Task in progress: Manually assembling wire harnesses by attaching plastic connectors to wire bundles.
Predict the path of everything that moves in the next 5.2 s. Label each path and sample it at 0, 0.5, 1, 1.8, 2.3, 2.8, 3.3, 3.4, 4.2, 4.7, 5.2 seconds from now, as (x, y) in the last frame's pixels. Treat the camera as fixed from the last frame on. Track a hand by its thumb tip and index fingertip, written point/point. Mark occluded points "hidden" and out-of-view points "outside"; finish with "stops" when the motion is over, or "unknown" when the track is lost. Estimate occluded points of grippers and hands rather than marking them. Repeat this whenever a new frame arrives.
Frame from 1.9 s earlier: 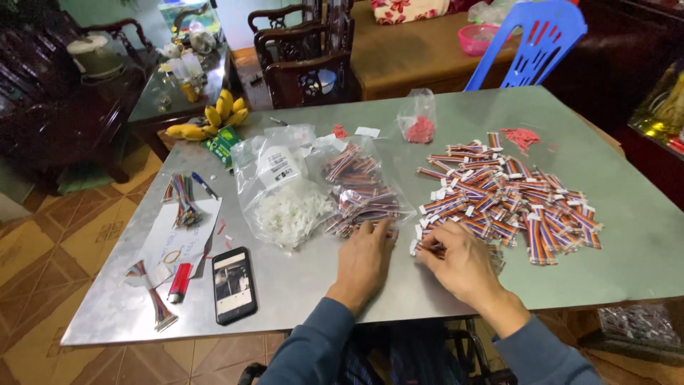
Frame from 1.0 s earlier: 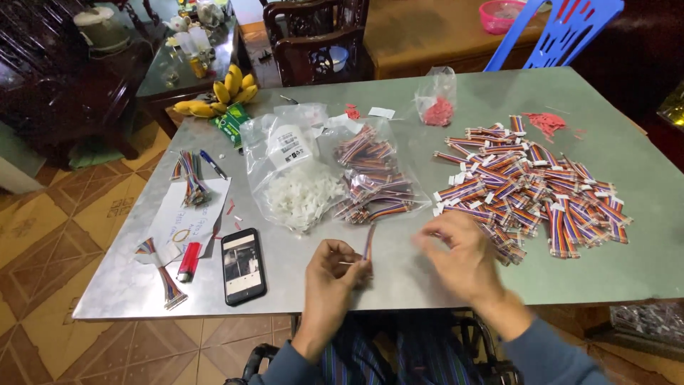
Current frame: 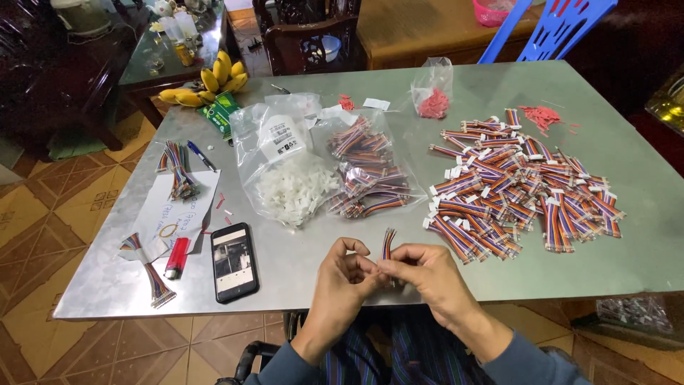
multicolored ribbon cable: (388, 255) (394, 271) (394, 301) (390, 252) (384, 254) (386, 255) (386, 254) (385, 254) (406, 243) (400, 248) (399, 247)
handful of white plastic connectors: hidden hidden hidden hidden hidden (326, 225) (334, 227) (332, 228) (316, 235) stops
left hand: (388, 275)/(368, 256) (394, 289)/(379, 266) (387, 269)/(382, 271) (304, 209)/(302, 194) (310, 209)/(310, 209) (336, 228)/(330, 223) (340, 235)/(339, 220) (343, 231)/(340, 231) (383, 252)/(380, 246) (375, 245)/(378, 238) (375, 245)/(379, 237)
right hand: (379, 264)/(384, 272) (386, 253)/(398, 266) (375, 277)/(392, 289) (385, 253)/(385, 258) (382, 255)/(379, 259) (383, 255)/(384, 261) (383, 257)/(384, 261) (385, 257)/(383, 263) (403, 247)/(403, 254) (399, 253)/(399, 259) (398, 251)/(396, 253)

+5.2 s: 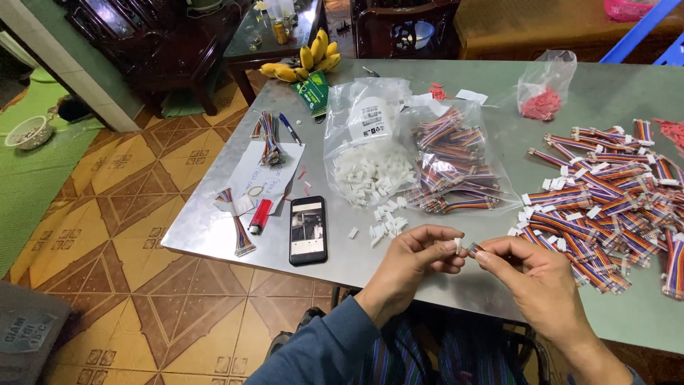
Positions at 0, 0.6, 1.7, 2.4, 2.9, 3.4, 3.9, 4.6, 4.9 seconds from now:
multicolored ribbon cable: (481, 252) (478, 254) (472, 259) (478, 259) (478, 268) (474, 268) stops
small white plastic connector: (458, 245) (458, 246) (460, 248) (465, 254) (468, 263) (463, 263) stops
left hand: (456, 245)/(460, 237) (455, 244)/(462, 236) (458, 246)/(466, 238) (462, 251)/(469, 247) (468, 263)/(472, 250) (460, 265)/(466, 253) stops
right hand: (479, 256)/(476, 258) (477, 258)/(472, 258) (475, 259)/(469, 263) (477, 258)/(478, 275) (474, 270)/(475, 278) (469, 271)/(470, 274) stops

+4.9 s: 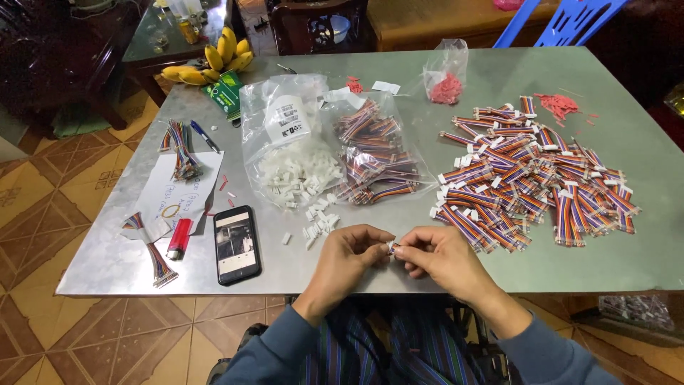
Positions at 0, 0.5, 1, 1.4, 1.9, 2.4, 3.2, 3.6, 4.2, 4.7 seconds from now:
multicolored ribbon cable: (400, 249) (400, 248) (400, 246) (395, 246) (398, 244) (399, 243) (434, 222) (435, 222) (429, 223) (397, 250)
small white plastic connector: (390, 247) (390, 245) (392, 242) (391, 241) (394, 240) (407, 229) (423, 215) (425, 217) (417, 218) (388, 247)
left hand: (387, 249)/(392, 239) (387, 245)/(391, 235) (389, 243)/(391, 235) (389, 233)/(392, 243) (393, 235)/(391, 252) (390, 232)/(390, 249) (395, 197)/(396, 189) (397, 194)/(398, 187) (360, 240)/(353, 243) (384, 245)/(385, 261)
right hand: (397, 253)/(395, 254) (392, 254)/(394, 254) (390, 252)/(393, 254) (393, 247)/(390, 249) (396, 245)/(395, 254) (391, 245)/(394, 258) (425, 224)/(421, 231) (426, 226)/(422, 229) (424, 223)/(418, 233) (395, 253)/(393, 260)

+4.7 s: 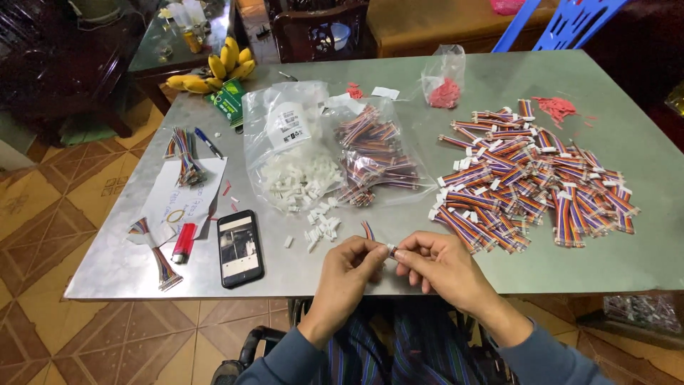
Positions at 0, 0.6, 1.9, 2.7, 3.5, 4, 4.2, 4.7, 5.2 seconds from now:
multicolored ribbon cable: (399, 251) (400, 250) hidden (435, 233) stops
small white plastic connector: (389, 248) (390, 245) (421, 225) stops
multicolored ribbon cable: (369, 233) (372, 231) (403, 241) (401, 298) (397, 246) stops
small white plastic connector: (289, 242) (289, 242) (289, 242) (289, 242) (289, 242) (377, 250) (389, 244) stops
left hand: (386, 247)/(386, 262) (387, 246)/(387, 260) (398, 261)/(396, 270) (394, 262)/(388, 266) (306, 246)/(287, 231) (377, 256)/(379, 253) (390, 244)/(388, 234) (383, 236)/(394, 224) (385, 237)/(393, 231)
right hand: (397, 254)/(394, 261) (394, 258)/(393, 265) (394, 247)/(399, 253) (386, 274)/(401, 286) (398, 248)/(396, 255) stops

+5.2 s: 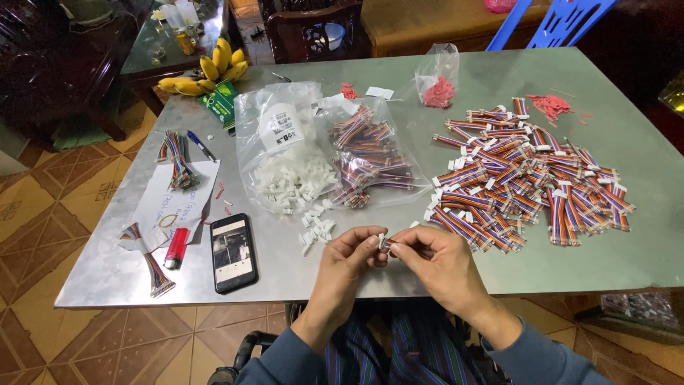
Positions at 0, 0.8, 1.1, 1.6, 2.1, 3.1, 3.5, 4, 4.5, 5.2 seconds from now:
multicolored ribbon cable: (394, 248) (399, 257) (396, 257) (394, 253) (395, 254) (393, 253) (389, 254) (389, 250) (390, 251) (417, 230)
small white plastic connector: (382, 242) (390, 253) (386, 254) (384, 252) (385, 253) (383, 251) (383, 252) hidden hidden (408, 226)
left hand: (378, 238)/(386, 232) (386, 254)/(391, 243) (382, 255)/(389, 246) (380, 251)/(387, 246) (383, 253)/(388, 247) (381, 250)/(387, 245) (382, 243)/(383, 258) (381, 241)/(381, 259) (383, 243)/(385, 256) (388, 225)/(392, 222)
right hand: (392, 246)/(389, 253) (397, 254)/(400, 265) (393, 259)/(394, 264) (391, 253)/(394, 265) (390, 258)/(392, 265) (389, 255)/(387, 259) (388, 255)/(387, 260) (388, 249)/(389, 260) (386, 255)/(387, 262) (411, 233)/(418, 247)

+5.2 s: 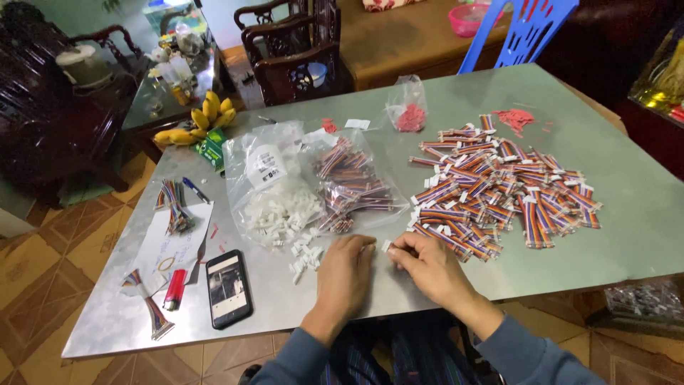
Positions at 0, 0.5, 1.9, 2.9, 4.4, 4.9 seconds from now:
multicolored ribbon cable: (397, 249) (420, 237) (421, 229) (395, 261) (418, 243) (418, 243)
small white plastic connector: (386, 246) (410, 232) (410, 228) (383, 256) (401, 232) (401, 232)
bunch of multicolored ribbon cables: hidden (365, 184) (366, 221) (363, 226) stops
left hand: (369, 248)/(374, 244) (371, 208)/(378, 193) (363, 260)/(370, 249) (382, 256)/(386, 264) (372, 282)/(375, 294) (373, 285)/(372, 298)
right hand: (391, 253)/(399, 265) (414, 237)/(414, 245) (418, 232)/(418, 241) (383, 268)/(387, 268) (372, 268)/(376, 278) (366, 277)/(372, 282)

